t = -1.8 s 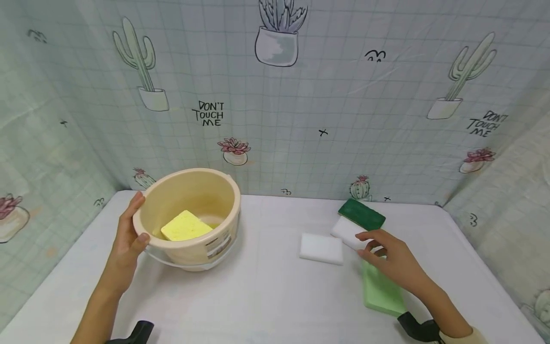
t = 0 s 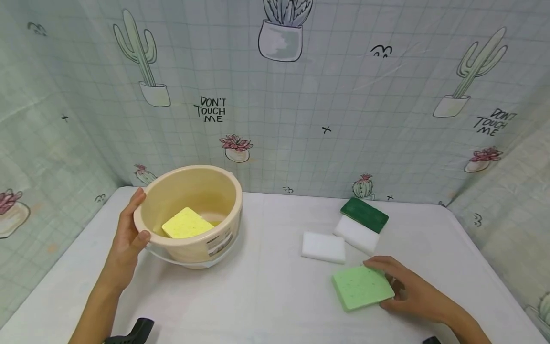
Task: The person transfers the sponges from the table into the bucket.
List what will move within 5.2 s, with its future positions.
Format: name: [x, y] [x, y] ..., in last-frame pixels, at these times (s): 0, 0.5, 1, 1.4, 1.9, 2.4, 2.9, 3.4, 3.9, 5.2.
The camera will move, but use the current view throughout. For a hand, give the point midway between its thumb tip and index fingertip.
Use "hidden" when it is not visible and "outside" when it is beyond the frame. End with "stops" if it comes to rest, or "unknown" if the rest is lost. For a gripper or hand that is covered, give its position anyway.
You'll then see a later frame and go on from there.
light green sponge: [363, 288] [361, 288] [356, 271] [348, 258] [334, 241] [311, 228] [283, 213] [248, 204] [208, 195] [174, 204]
right hand: [372, 285] [373, 285] [370, 273] [361, 259] [347, 244] [325, 232] [297, 221] [262, 212] [221, 202] [182, 206]

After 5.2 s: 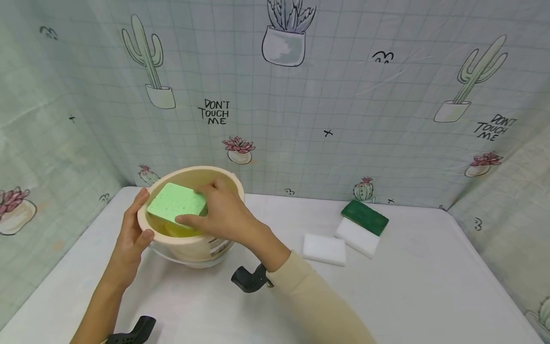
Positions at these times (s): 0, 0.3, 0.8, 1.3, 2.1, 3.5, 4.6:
light green sponge: [178, 204] [178, 208] [179, 211] [179, 211] [191, 221] stops
right hand: [186, 206] [189, 204] [192, 205] [193, 206] [198, 206] [290, 233] [336, 247]

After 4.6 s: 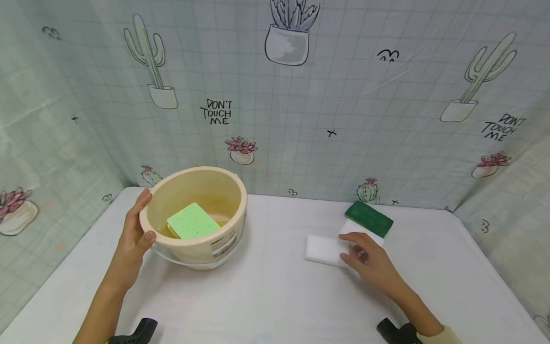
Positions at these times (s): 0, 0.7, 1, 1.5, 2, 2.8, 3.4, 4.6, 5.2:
white foam sponge: [327, 250] [325, 250] [324, 252] [322, 255] [323, 254] [319, 243] [309, 223] [260, 189] [224, 178]
right hand: [340, 249] [337, 256] [337, 258] [337, 257] [336, 258] [333, 252] [322, 232] [277, 199] [242, 189]

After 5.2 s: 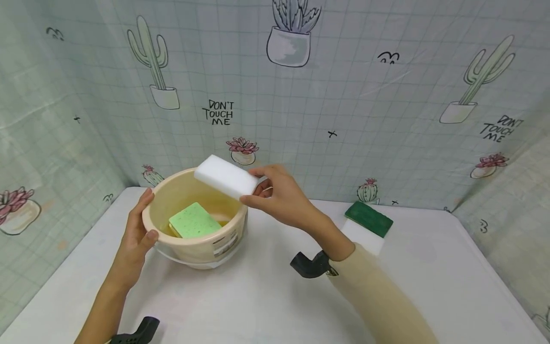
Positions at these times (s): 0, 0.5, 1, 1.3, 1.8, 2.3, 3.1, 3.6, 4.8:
white foam sponge: [226, 178] [207, 183] [207, 184] [207, 181] [215, 206] stops
right hand: [244, 189] [223, 190] [223, 192] [222, 190] [224, 192] [227, 197] [284, 199] [318, 204] [379, 226]

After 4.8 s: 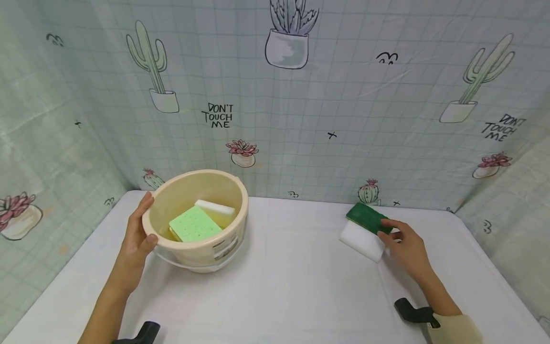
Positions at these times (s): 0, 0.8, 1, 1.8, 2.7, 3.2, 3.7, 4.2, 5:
dark green scouring sponge: [370, 219] [370, 217] [370, 217] [369, 218] [370, 216] [373, 217] [370, 213] [348, 205] [303, 194]
right hand: [380, 228] [384, 226] [384, 226] [383, 227] [383, 227] [385, 227] [381, 221] [359, 214] [314, 203]

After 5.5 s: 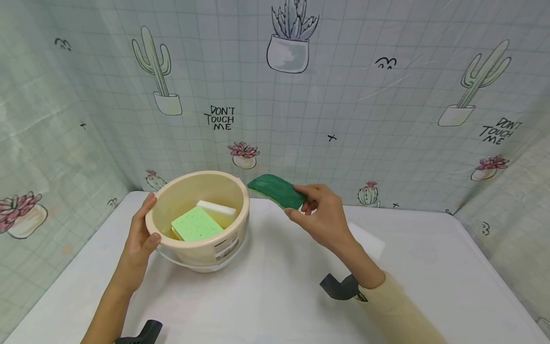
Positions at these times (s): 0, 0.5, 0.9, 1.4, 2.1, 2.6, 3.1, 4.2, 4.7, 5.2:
dark green scouring sponge: [277, 191] [249, 192] [220, 197] [199, 207] [189, 216] [189, 221] [194, 222] stops
right hand: [289, 200] [262, 201] [236, 205] [210, 211] [196, 224] [197, 214] [204, 207] [250, 199] [296, 212] [342, 224]

